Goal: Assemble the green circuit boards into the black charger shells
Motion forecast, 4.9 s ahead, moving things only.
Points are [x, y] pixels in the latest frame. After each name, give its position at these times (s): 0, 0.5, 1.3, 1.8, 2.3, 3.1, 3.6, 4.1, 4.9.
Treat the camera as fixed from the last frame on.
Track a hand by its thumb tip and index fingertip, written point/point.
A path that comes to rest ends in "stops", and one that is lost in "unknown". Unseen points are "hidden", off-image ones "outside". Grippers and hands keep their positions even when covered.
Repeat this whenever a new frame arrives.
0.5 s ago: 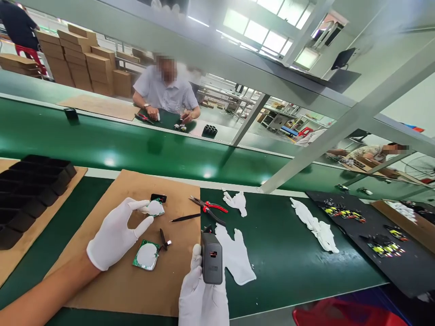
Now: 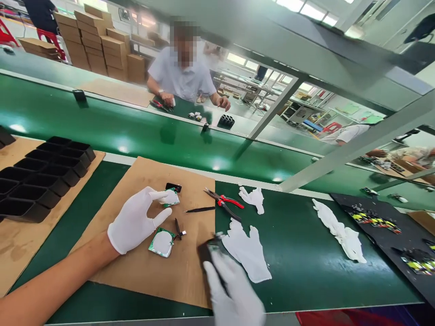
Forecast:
black charger shell with board and plug cover: [209, 254] [216, 257] [204, 258] [203, 259] [203, 259] [197, 254] [198, 254] [226, 261] [215, 256]
left hand: [166, 205]/[170, 194] [165, 206]/[169, 194] [166, 208]/[169, 197] [167, 210]/[170, 201] [168, 211]/[170, 201] [169, 213]/[169, 204] stops
right hand: [216, 267]/[220, 255] [214, 269]/[215, 257] [204, 265]/[207, 247] [205, 265]/[207, 250] [206, 265]/[204, 249] [203, 261]/[200, 248] [202, 262]/[204, 247] [230, 259]/[217, 247] [220, 268]/[219, 250]

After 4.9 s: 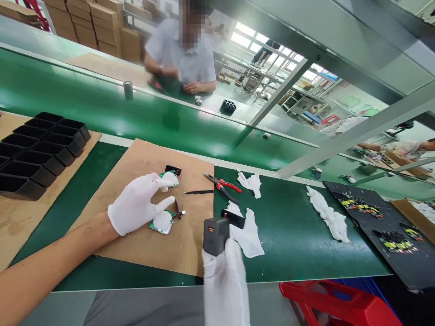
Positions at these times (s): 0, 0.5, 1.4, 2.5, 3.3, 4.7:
black charger shell with board and plug cover: [217, 235] [204, 230] [158, 163] [181, 164] [179, 162] [178, 163]
black tweezers: [199, 192] [199, 192] [212, 187] [191, 202] [188, 206] [190, 199]
left hand: [171, 196]/[170, 187] [170, 199]/[173, 194] [177, 204]/[177, 181] [169, 205]/[180, 192] [169, 202]/[179, 194] [172, 202]/[174, 189]
right hand: [221, 246]/[220, 230] [211, 237]/[210, 228] [205, 188]/[203, 187] [212, 201]/[197, 208] [210, 204]/[196, 213] [206, 196]/[195, 202]

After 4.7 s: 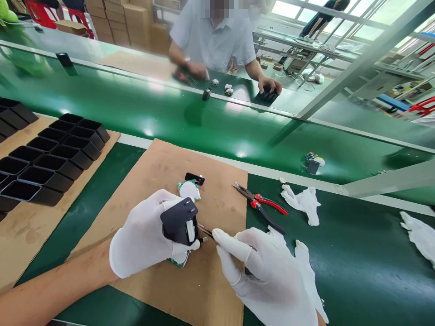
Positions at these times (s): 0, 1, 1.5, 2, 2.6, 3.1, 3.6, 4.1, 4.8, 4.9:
black charger shell with board and plug cover: [181, 223] [168, 253] hidden [215, 138] [94, 94] stops
black tweezers: [211, 234] [232, 213] [232, 213] [232, 213] hidden hidden hidden hidden hidden hidden
green circuit board with plug cover: [190, 189] [190, 189] [190, 189] [190, 189] [198, 193] [204, 189] [192, 191] [213, 190] [208, 188] [206, 189]
black charger shell: [33, 194] [33, 194] [33, 194] [33, 194] [33, 194] [33, 194] [33, 194] [33, 194] [63, 186] [65, 186]
left hand: [186, 230]/[190, 213] [192, 235]/[184, 222] [195, 223]/[188, 207] [185, 205]/[179, 176] [182, 208]/[193, 182] [184, 205]/[182, 207] [192, 197]/[188, 198] [168, 203]/[173, 181] [66, 181]/[105, 135] [66, 181]/[104, 137]
right hand: [236, 235]/[218, 235] [200, 237]/[191, 222] [197, 220]/[196, 208] [226, 135]/[230, 130] [193, 198]/[199, 187] [211, 182]/[205, 174] [196, 199]/[211, 174] [203, 195]/[209, 186] [199, 194]/[208, 182] [199, 194]/[207, 181]

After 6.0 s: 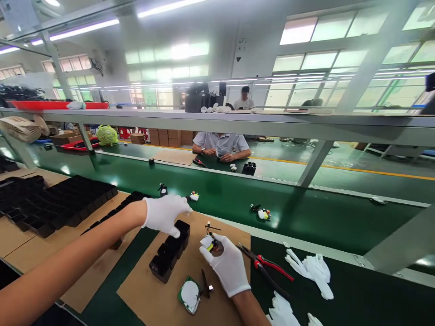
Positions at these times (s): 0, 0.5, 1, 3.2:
green circuit board with plug cover: [210, 243] [211, 247] [212, 252] [198, 256]
left hand: [176, 238]/[193, 213] [263, 225]/[259, 215] [254, 210]/[250, 202] [154, 269]/[150, 258]

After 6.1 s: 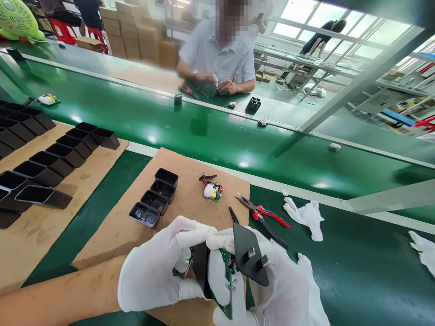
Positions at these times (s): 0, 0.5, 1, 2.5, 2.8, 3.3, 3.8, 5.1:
black charger shell: [201, 269] [201, 265] [201, 263] [201, 261] [201, 260] [201, 261] [199, 259] [202, 261]
left hand: [216, 290]/[218, 237] [218, 291]/[221, 235] [219, 290]/[221, 232] [213, 282]/[217, 228] [215, 283]/[217, 228] [215, 286]/[218, 231] [213, 280]/[219, 229] [209, 276]/[217, 231]

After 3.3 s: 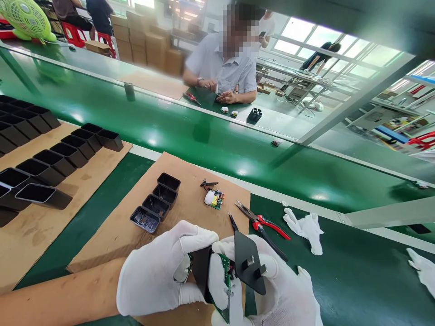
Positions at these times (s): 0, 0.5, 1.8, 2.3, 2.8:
left hand: [215, 298]/[220, 241] [213, 291]/[222, 239] [209, 287]/[219, 241] [211, 292]/[220, 240] [212, 295]/[220, 241]
right hand: [217, 297]/[222, 257] [214, 295]/[220, 260] outside/[232, 249] unknown

